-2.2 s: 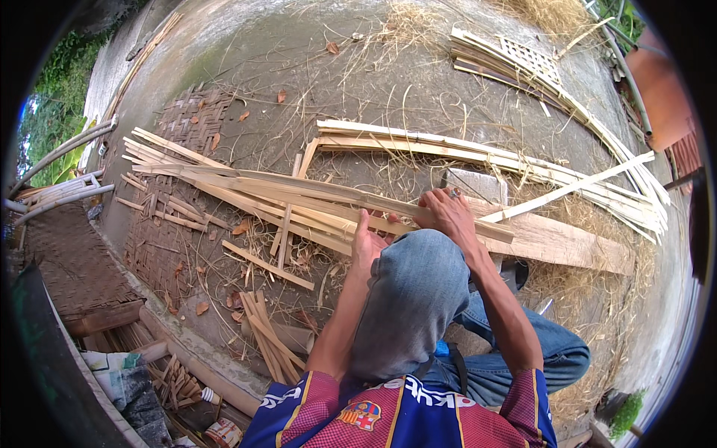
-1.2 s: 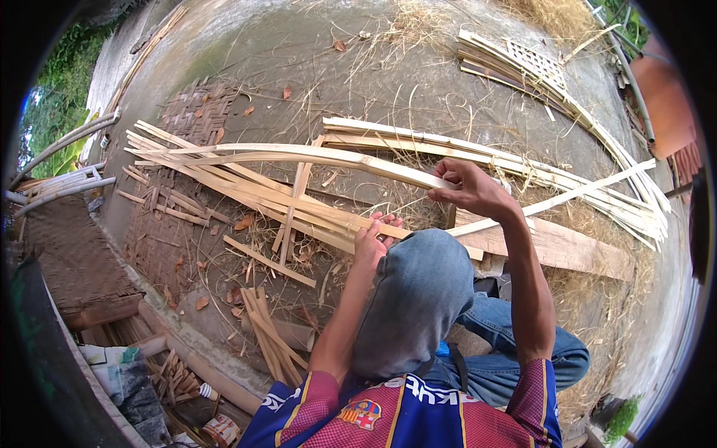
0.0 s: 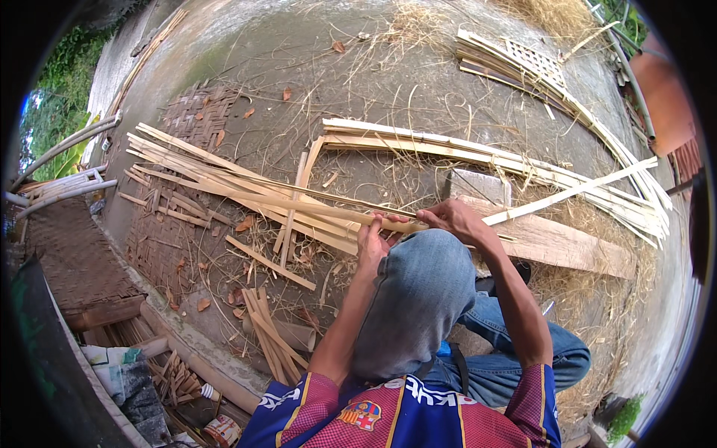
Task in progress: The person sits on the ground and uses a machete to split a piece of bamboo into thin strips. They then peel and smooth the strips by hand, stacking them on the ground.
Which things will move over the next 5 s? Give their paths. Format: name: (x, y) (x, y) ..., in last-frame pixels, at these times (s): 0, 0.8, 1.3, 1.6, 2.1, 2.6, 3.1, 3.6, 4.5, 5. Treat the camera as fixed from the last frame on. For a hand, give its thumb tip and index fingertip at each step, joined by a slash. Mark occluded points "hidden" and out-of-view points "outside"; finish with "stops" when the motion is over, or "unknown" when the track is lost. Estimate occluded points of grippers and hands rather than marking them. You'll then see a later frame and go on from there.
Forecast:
bundle of long pale bamboo strips: (327, 208) (332, 201) (343, 189) (393, 193) (416, 167) (448, 177) (468, 199) (435, 206) (530, 226) (580, 231)
left hand: (377, 215)/(383, 213) (381, 205)/(399, 207) (357, 205)/(382, 211) (241, 184)/(278, 186) (263, 111)/(281, 129) (330, 98)/(350, 138) (386, 143)/(408, 177) (413, 169)/(430, 196) (583, 262)/(574, 255) (355, 237)/(364, 181)
right hand: (419, 219)/(424, 223) (422, 227)/(414, 211) (459, 227)/(454, 207) (558, 244)/(564, 224) (598, 258)/(607, 237) (475, 191)/(481, 173) (511, 250)/(506, 265) (500, 199)/(503, 208) (535, 220)/(515, 199) (627, 235)/(614, 222)

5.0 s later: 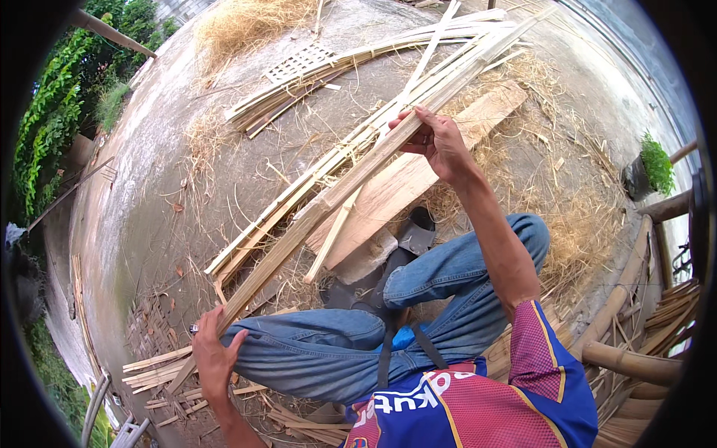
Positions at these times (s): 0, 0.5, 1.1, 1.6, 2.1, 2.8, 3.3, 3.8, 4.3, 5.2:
bundle of long pale bamboo strips: (364, 170) (386, 178) (379, 207) (385, 204) (383, 207) (384, 203) (381, 201) (382, 197) (387, 190) (403, 135)
left hand: (247, 338)/(218, 306) (334, 326)/(332, 331) (349, 317)/(345, 320) (353, 318)/(354, 324) (355, 308)/(357, 313) (354, 301)/(359, 308) (350, 290)/(358, 298) (351, 291)/(359, 295) (359, 291)/(359, 293) (366, 240)/(363, 232)
right hand: (421, 106)/(400, 115) (415, 111)/(407, 118) (373, 188)/(379, 189) (379, 234)/(384, 248) (377, 266)/(379, 277) (369, 262)/(369, 253) (380, 264)/(380, 266) (359, 290)/(357, 300) (390, 191)/(391, 201) (366, 216)/(357, 217)

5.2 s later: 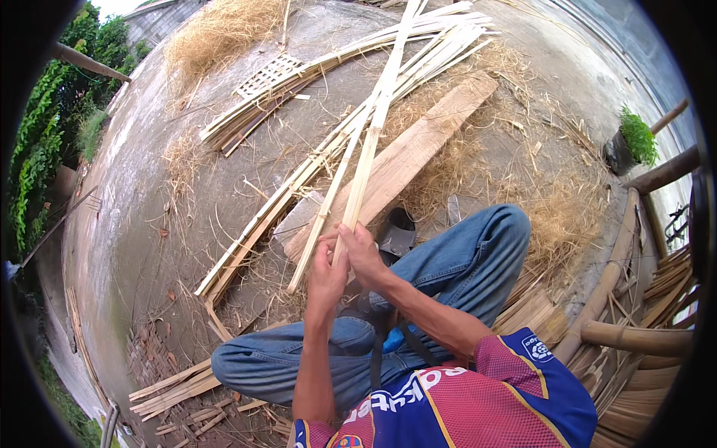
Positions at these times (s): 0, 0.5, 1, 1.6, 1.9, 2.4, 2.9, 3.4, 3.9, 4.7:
bundle of long pale bamboo strips: (371, 140) (356, 220) (355, 201) (362, 202) (363, 203) (361, 201) (366, 202) (372, 193) (386, 198) (379, 207)
left hand: (344, 249)/(340, 241) (338, 356)/(321, 343) (335, 294)/(329, 286) (334, 291)/(343, 289) (335, 292)/(341, 288) (347, 294)/(347, 287) (321, 281)/(345, 279) (287, 332)/(311, 319) (253, 302)/(261, 292) (274, 278)/(270, 276)
right hand: (342, 225)/(333, 226) (364, 172)/(360, 175) (350, 273)/(347, 281) (346, 315)/(347, 315) (343, 308)/(346, 310) (341, 262)/(343, 257) (346, 249)/(342, 256) (368, 237)/(358, 246) (385, 246)/(377, 256) (375, 261)/(365, 272)

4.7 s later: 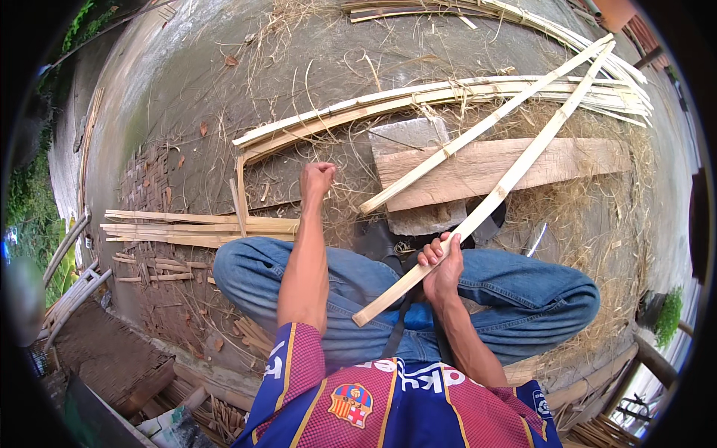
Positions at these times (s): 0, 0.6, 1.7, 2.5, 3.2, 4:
thin bamboo tying sliver: hidden hidden (198, 87) (417, 230) (455, 225) (426, 226)
left hand: (334, 171)/(331, 165) (255, 142)/(244, 137) (218, 83)/(234, 74) (412, 225)/(415, 230) (422, 236)/(422, 247) (426, 237)/(427, 247)
right hand: (461, 234)/(445, 238) (462, 234)/(446, 236) (463, 236)/(447, 238) (454, 227)/(432, 232) (498, 216)/(495, 211) (434, 249)/(422, 243)

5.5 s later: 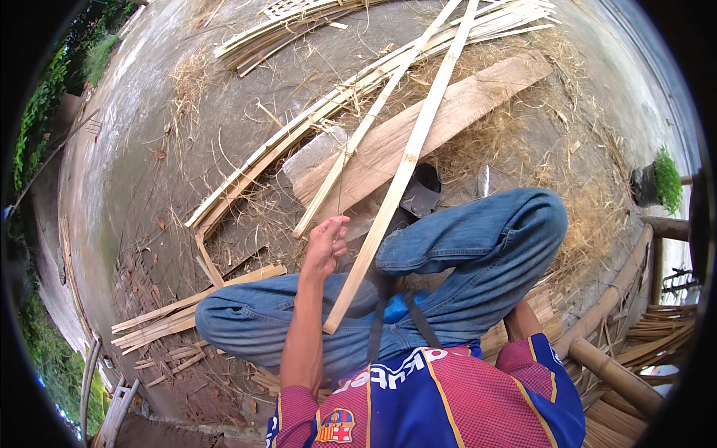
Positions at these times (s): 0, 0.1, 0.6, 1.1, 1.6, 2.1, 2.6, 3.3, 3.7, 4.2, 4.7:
machete with black handle: (483, 186) (488, 184) (541, 179) (393, 164) (333, 181) (387, 114) (477, 170) stops
thin bamboo tying sliver: (339, 202) (342, 201) (336, 202) (312, 187) (314, 195) (310, 192) (334, 163) (384, 166) (352, 160) (341, 198) (351, 194)
left hand: (339, 217)/(347, 219) (340, 220)/(348, 222) (337, 214)/(343, 217) (310, 204)/(318, 207) (317, 209)/(325, 211) (318, 206)/(327, 206) (338, 200)/(347, 192) (371, 208)/(379, 207) (342, 187)/(346, 189) (323, 175)/(335, 173) (336, 183)/(347, 176)
right hand: (501, 240)/(504, 242) (504, 240)/(508, 242) (562, 203)/(567, 196) (441, 203)/(452, 192) (397, 206)/(408, 189) (431, 146)/(445, 134) (477, 136)/(482, 141) (387, 149)/(378, 149) (367, 177)/(360, 176) (374, 217)/(366, 222) (388, 213)/(383, 225)

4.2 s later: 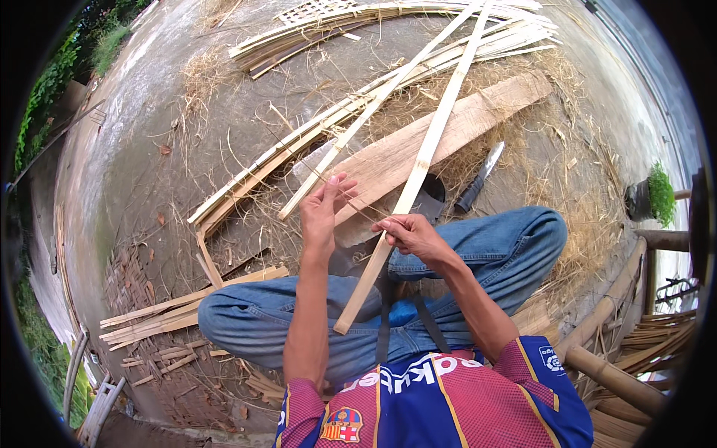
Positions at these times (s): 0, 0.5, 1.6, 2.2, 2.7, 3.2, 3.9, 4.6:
bundle of long pale bamboo strips: (421, 166) (421, 166) (396, 181) (399, 182) (403, 184) stops
thin bamboo tying sliver: (350, 202) (360, 199) (368, 254) (366, 231) (371, 244) (374, 242) (372, 242) (377, 247)
left hand: (334, 178)/(345, 177) (347, 186)/(356, 181) (364, 261)/(364, 250) (371, 260)/(370, 255) (379, 250)/(379, 247) (377, 246)/(382, 255) (378, 248)/(381, 253) (380, 259)/(384, 256)
right hand: (382, 221)/(373, 227) (395, 217)/(389, 229) (399, 267)/(403, 265) (375, 247)/(367, 241) (377, 238)/(376, 232) (389, 237)/(389, 233) (384, 243)/(391, 237) (392, 251)/(401, 249)

